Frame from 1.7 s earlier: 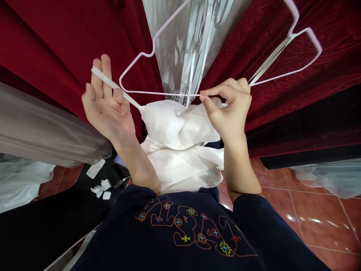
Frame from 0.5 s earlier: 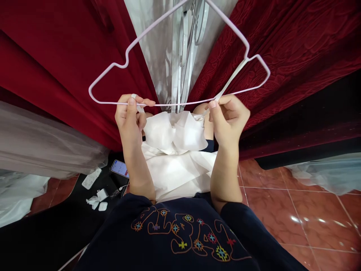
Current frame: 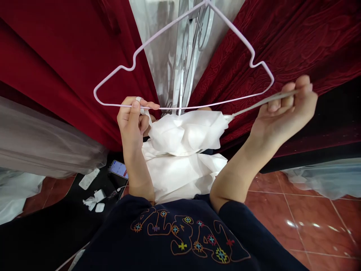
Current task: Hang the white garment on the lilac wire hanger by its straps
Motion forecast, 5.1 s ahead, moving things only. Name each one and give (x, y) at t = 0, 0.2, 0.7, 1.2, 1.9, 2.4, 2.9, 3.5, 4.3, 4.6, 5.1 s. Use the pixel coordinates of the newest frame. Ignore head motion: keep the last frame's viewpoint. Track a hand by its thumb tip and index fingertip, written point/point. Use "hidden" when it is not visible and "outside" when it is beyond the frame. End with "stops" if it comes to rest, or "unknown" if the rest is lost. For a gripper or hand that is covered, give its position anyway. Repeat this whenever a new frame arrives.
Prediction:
lilac wire hanger: (192, 60) (199, 60) (196, 63) (200, 58) (198, 62) (194, 60) (191, 59) (195, 60) (200, 62) (210, 62) (188, 63)
white garment with straps: (182, 154) (184, 155) (177, 155) (173, 154) (177, 154) (179, 155) (183, 155) (181, 155) (178, 156) stops
left hand: (138, 96)/(146, 108) (142, 95)/(149, 108) (133, 101)/(139, 105) (131, 96)/(115, 78) (143, 87)/(140, 85) (107, 97)/(121, 94) (104, 93)/(126, 104) (113, 94)/(131, 106) (128, 105)/(148, 109) (62, 95)/(84, 82) (135, 99)/(149, 106)
right hand: (307, 86)/(292, 81) (277, 111)/(258, 106) (206, 106)/(197, 107) (205, 105)/(197, 105) (206, 107)/(198, 107) (199, 109)/(192, 104) (284, 104)/(297, 92) (284, 86)/(268, 82) (186, 108)/(181, 106) (192, 109)/(186, 108) (183, 109)/(177, 105)

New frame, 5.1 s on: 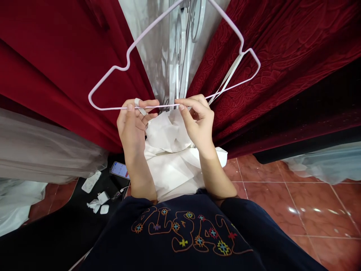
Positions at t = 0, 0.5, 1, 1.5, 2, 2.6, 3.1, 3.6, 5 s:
lilac wire hanger: (182, 57) (181, 54) (191, 53) (192, 54) (189, 56) (191, 56) (194, 55) (184, 56) (198, 54)
white garment with straps: (177, 154) (179, 153) (182, 152) (182, 153) (175, 153) (174, 153) (177, 153) (178, 154) (185, 151)
left hand: (130, 98)/(144, 105) (123, 95)/(136, 108) (122, 93)/(134, 111) (130, 95)/(139, 110) (107, 115)/(104, 102) (127, 94)/(110, 71) (105, 94)/(116, 94) (91, 104)/(125, 112) (101, 101)/(120, 109)
right hand: (179, 106)/(174, 102) (220, 89)/(221, 94) (297, 57)/(287, 38) (196, 111)/(201, 100) (192, 107)/(197, 92) (193, 102)/(195, 90) (194, 104)/(196, 93) (210, 98)/(215, 93) (326, 52)/(318, 47)

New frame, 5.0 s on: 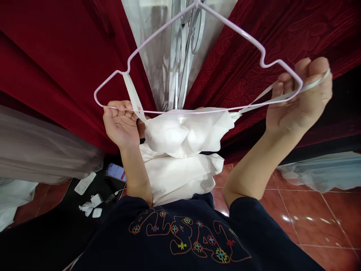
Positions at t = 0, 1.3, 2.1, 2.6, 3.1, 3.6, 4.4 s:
lilac wire hanger: (197, 64) (191, 65) (193, 66) (177, 62) (177, 63) (177, 62) (186, 63)
white garment with straps: (182, 155) (174, 156) (172, 155) (176, 156) (177, 157) (177, 156) (183, 156)
left hand: (102, 102)/(120, 111) (115, 100)/(133, 104) (43, 103)/(81, 84) (125, 96)/(138, 108) (124, 95)/(138, 109) (123, 96)/(137, 110) (127, 95)/(140, 111)
right hand: (310, 69)/(304, 65) (179, 117)/(174, 112) (183, 115)/(177, 108) (199, 116)/(199, 109) (209, 112)/(209, 112) (219, 108)/(211, 116) (248, 97)/(234, 100)

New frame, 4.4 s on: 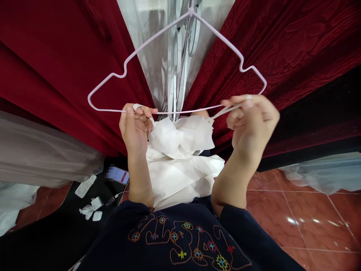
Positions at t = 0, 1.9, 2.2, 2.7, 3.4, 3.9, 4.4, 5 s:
lilac wire hanger: (182, 67) (190, 67) (185, 67) (190, 65) (183, 66) stops
white garment with straps: (180, 160) (177, 158) (180, 159) (178, 160) (177, 159) (177, 159) (177, 159) (170, 160)
left hand: (125, 100)/(138, 115) (91, 102)/(119, 110) (96, 100)/(113, 110) (104, 104)/(115, 112) (100, 103)/(113, 113) (94, 103)/(116, 112) (102, 103)/(117, 114) (140, 111)/(150, 115)
right hand: (245, 99)/(231, 103) (242, 109)/(243, 97) (276, 100)/(288, 89) (232, 86)/(244, 73) (214, 94)/(229, 89) (225, 93)/(240, 88) (229, 100)/(247, 88) (179, 106)/(177, 110)

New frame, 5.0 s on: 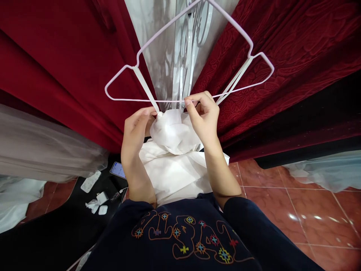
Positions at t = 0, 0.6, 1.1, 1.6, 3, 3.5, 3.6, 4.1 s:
lilac wire hanger: (194, 54) (190, 56) (185, 59) (180, 55) (189, 58) (184, 58) (188, 58) (204, 58)
left hand: (146, 105)/(155, 110) (91, 93)/(135, 92) (113, 106)/(124, 101) (134, 98)/(146, 107) (142, 102)/(151, 110) (141, 104)/(149, 104) (124, 110)/(124, 97) (121, 91)/(113, 78)
right hand: (187, 99)/(184, 105) (190, 102)/(186, 106) (187, 103)/(183, 106) (229, 90)/(233, 83) (209, 101)/(211, 82) (210, 99)/(210, 79) (214, 97)/(216, 74) (220, 99)/(230, 73)

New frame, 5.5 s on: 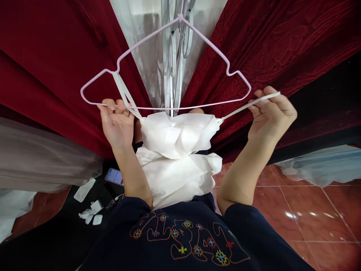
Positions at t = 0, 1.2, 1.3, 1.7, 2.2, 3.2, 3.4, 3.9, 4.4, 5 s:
lilac wire hanger: (171, 68) (176, 70) (177, 70) (180, 67) (182, 69) (186, 70) (178, 71) (170, 72) (170, 71) (175, 71)
white garment with straps: (177, 158) (175, 158) (176, 158) (176, 159) (175, 159) (168, 161) (166, 161) (173, 160) (173, 159) (178, 159)
left hand: (98, 99)/(112, 113) (97, 100)/(115, 114) (94, 101)/(117, 114) (102, 102)/(119, 115) (109, 107)/(130, 114) (73, 119)/(87, 108) (119, 115)/(128, 112) (128, 107)/(139, 121) (127, 106)/(137, 121) (125, 102)/(135, 120)
right hand: (257, 102)/(266, 90) (224, 79)/(236, 79) (220, 81)/(238, 78) (249, 97)/(243, 95) (170, 109)/(173, 112) (176, 112)/(181, 115) (169, 112)/(175, 114) (211, 108)/(212, 108) (208, 103)/(204, 111) (275, 101)/(262, 99)

